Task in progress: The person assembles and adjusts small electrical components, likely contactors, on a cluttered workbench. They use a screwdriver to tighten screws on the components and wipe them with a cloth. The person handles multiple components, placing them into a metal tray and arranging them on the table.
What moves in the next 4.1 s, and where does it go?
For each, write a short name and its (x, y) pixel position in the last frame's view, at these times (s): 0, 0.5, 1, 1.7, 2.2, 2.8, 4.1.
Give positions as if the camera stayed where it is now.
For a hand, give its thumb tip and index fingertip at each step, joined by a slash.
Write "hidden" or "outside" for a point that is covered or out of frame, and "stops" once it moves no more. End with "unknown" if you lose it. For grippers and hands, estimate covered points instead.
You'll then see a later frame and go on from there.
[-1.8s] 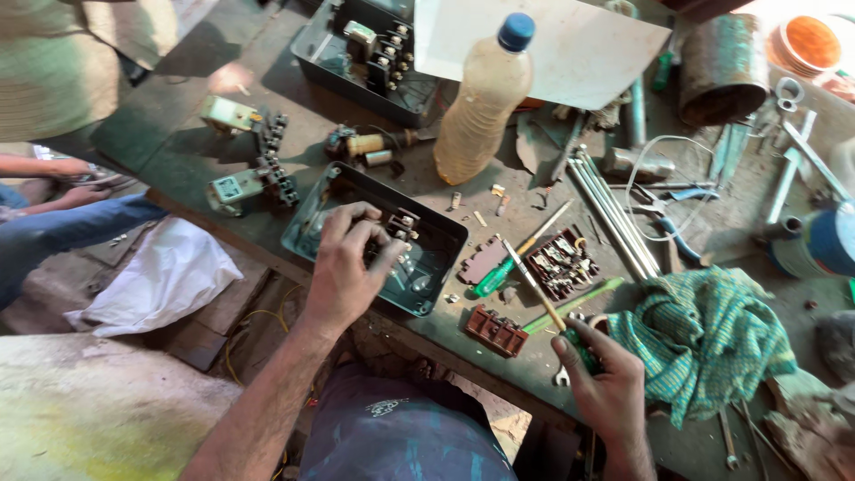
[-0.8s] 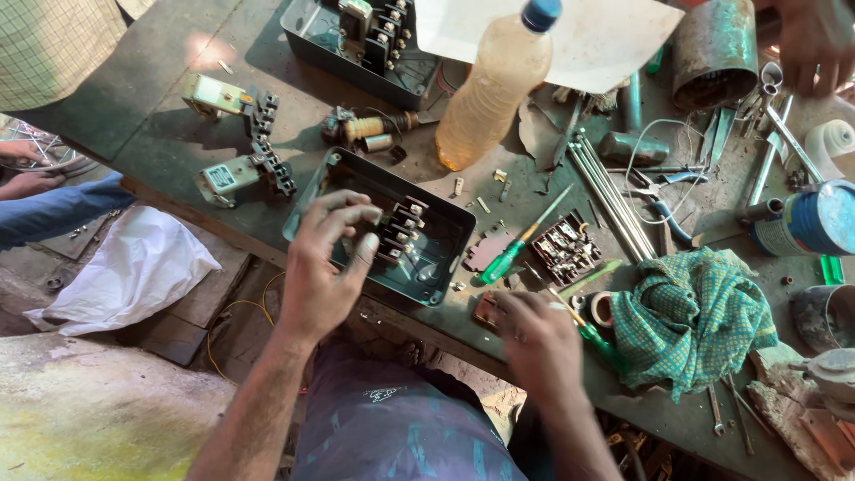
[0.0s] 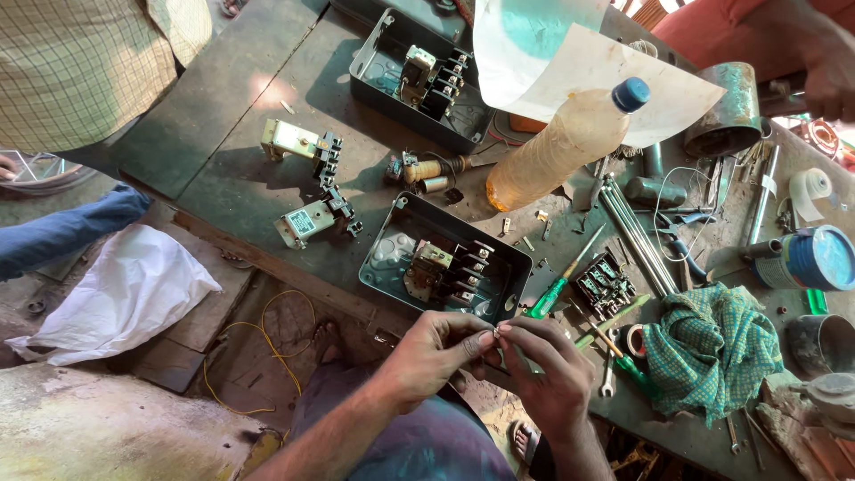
left hand: (491, 334)/(502, 341) (474, 338)/(480, 338) (442, 309)/(440, 276) (455, 301)/(454, 277) (454, 307)/(457, 283) (466, 308)/(457, 284) (475, 296)/(463, 290)
right hand: (506, 339)/(509, 329) (476, 352)/(483, 337) (472, 307)/(468, 289) (479, 312)/(466, 287) (480, 311)/(463, 289) (497, 312)/(464, 287) (774, 277)/(740, 241)

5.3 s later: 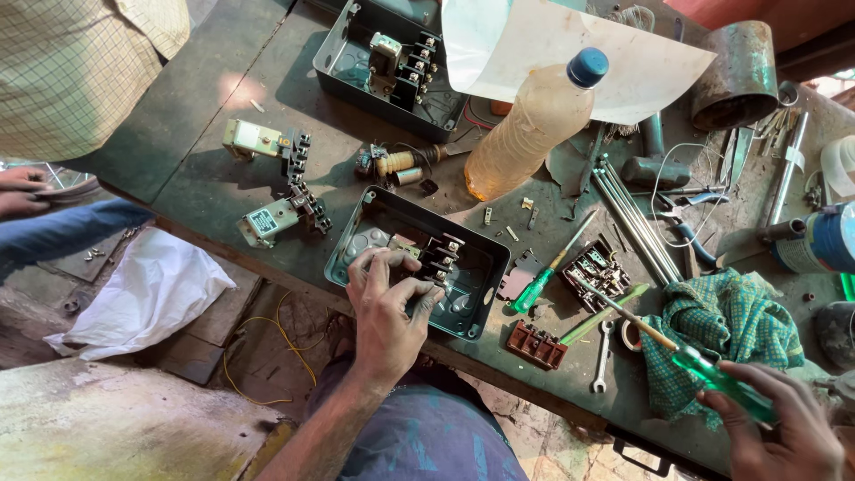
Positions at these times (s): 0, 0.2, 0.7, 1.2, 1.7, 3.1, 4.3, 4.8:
dark metal tray with mounted contactor: (418, 263) (416, 265) (404, 265) (399, 261) (394, 262) (388, 264) (366, 278) (363, 278)
large green-handled screwdriver: (681, 353) (641, 340) (460, 278) (418, 260) (384, 273) (368, 250) (365, 254) (375, 242)
left hand: (444, 299)/(433, 294) (444, 301)/(433, 296) (443, 300)/(429, 295) (441, 297)/(426, 293) (441, 305)/(425, 292) (423, 301)/(414, 278) (423, 265)/(374, 192) (412, 268)/(377, 186)
right hand: (713, 396)/(730, 371) (698, 364)/(729, 350) (505, 271)/(523, 220) (454, 262)/(453, 205) (390, 306)/(381, 229) (389, 279)/(347, 201) (379, 275)/(348, 200) (384, 255)/(359, 184)

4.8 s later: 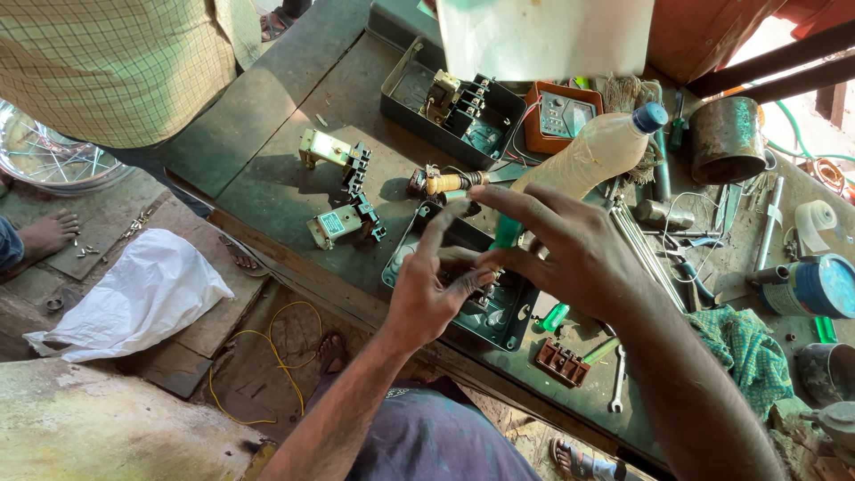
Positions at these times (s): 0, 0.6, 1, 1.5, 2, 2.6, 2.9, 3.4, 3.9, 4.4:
dark metal tray with mounted contactor: (461, 275) (462, 278) (470, 273) (482, 284) (493, 301) (589, 301) (570, 287) (588, 287) (600, 288) (610, 297)
large green-handled screwdriver: (505, 238) (513, 243) (664, 321) (737, 427) (666, 363) stops
left hand: (493, 272)/(463, 198) (444, 243)/(437, 211) (411, 249)/(409, 201) (408, 254)/(423, 201) (411, 283)/(416, 228) (504, 271)/(556, 212) (563, 279)/(585, 205) (601, 261)/(604, 230) (614, 261)/(616, 227) (615, 260)/(615, 226)
right hand: (483, 256)/(474, 192) (501, 262)/(495, 200) (662, 322)/(722, 268) (753, 421)/(814, 431) (686, 391)/(694, 401) (614, 352)/(616, 342) (598, 345)/(594, 329) (564, 300)/(573, 271) (559, 295)/(570, 272) (588, 287)/(598, 270)

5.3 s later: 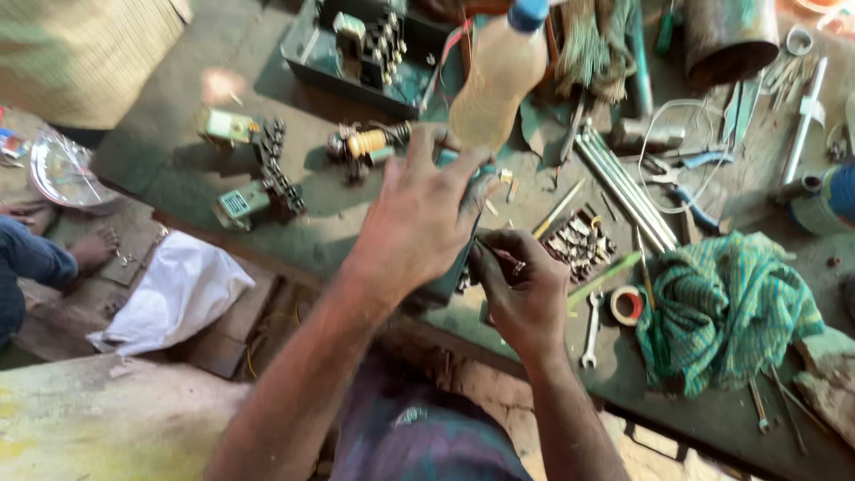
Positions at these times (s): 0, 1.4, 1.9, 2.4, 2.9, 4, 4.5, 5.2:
dark metal tray with mounted contactor: (448, 240) (433, 239) (433, 241) (432, 237) (433, 239) (375, 296) (411, 246) (411, 246)
green checked cloth: (728, 307) (728, 307) (728, 307) (728, 307) (728, 307) (728, 307) (747, 332) (781, 376)
left hand: (495, 187)/(488, 150) (472, 173)/(462, 145) (468, 178)/(459, 154) (469, 178)/(461, 146) (467, 180)/(459, 148) (326, 338)/(296, 292) (287, 262)/(221, 236) (326, 280)/(321, 240)
right hand: (484, 240)/(491, 228) (429, 232)/(434, 195) (422, 234)/(428, 197) (423, 240)/(431, 201) (426, 231)/(431, 196) (669, 352)/(673, 347) unknown

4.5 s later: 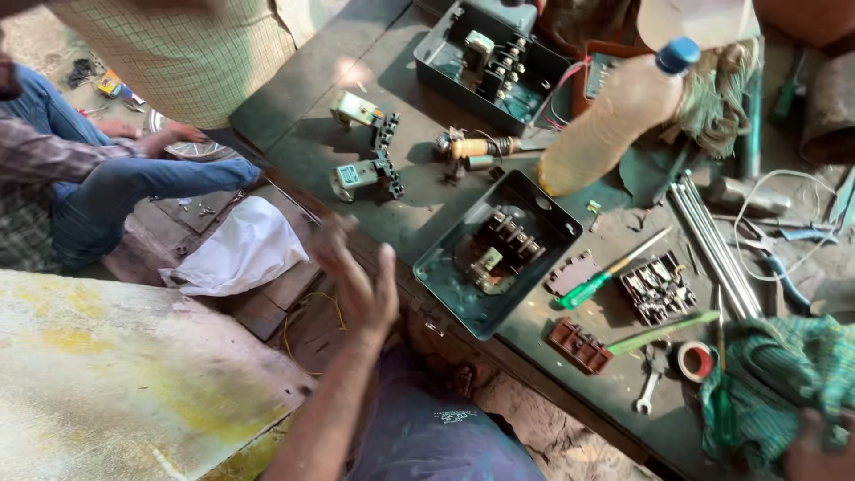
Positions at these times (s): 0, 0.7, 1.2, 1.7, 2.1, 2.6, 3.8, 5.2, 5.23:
green checked cloth: outside outside outside outside (821, 422) (848, 439) outside outside outside
brown contactor block with metal terminals: hidden (412, 220) (692, 390) (739, 423) (748, 375) hidden (815, 379) hidden hidden
left hand: (392, 235)/(346, 198) (427, 258)/(431, 221) (676, 410)/(690, 392) (720, 412)/(739, 399) (730, 392)/(741, 380) (740, 373)/(747, 372) (759, 434)/(791, 402) (735, 418)/(748, 419) (735, 421)/(748, 422)

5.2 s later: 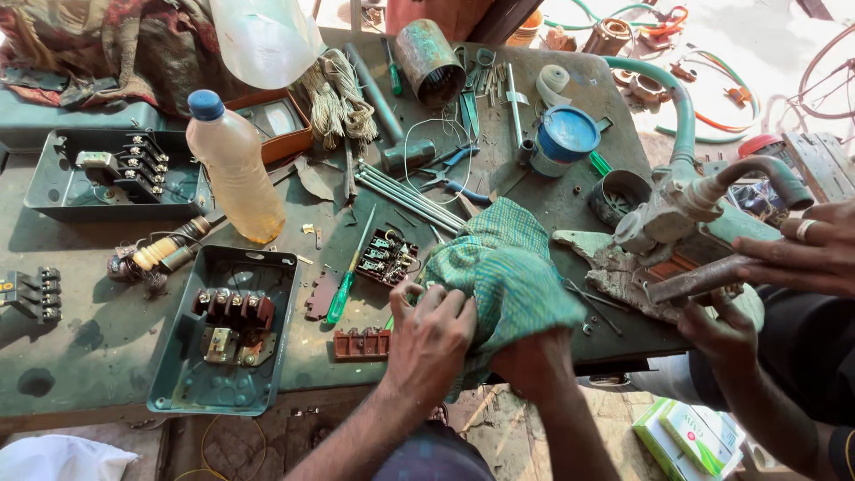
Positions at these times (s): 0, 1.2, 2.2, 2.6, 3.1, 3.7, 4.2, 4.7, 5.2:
green checked cloth: (497, 283) (489, 298) (487, 293) (485, 295) (499, 302) (493, 308) (482, 314) (480, 304) (486, 312)
brown contactor block with metal terminals: hidden (435, 332) (423, 334) (415, 330) (422, 319) (420, 308) (410, 305) (421, 296) (421, 296)
left hand: (460, 318)/(467, 312) (441, 331)/(433, 307) (439, 339)/(422, 324) (436, 335)/(421, 319) (440, 324)/(423, 309) (430, 309)/(409, 297) (406, 311)/(399, 298) (407, 311)/(405, 303) (416, 331)/(417, 279)
right hand: (481, 333)/(488, 297) (437, 376)/(446, 326) (488, 289)/(474, 286) (445, 356)/(452, 319) (487, 328)/(488, 300) (473, 346)/(485, 313) (422, 370)/(434, 334) (427, 371)/(438, 330) (458, 355)/(461, 318)

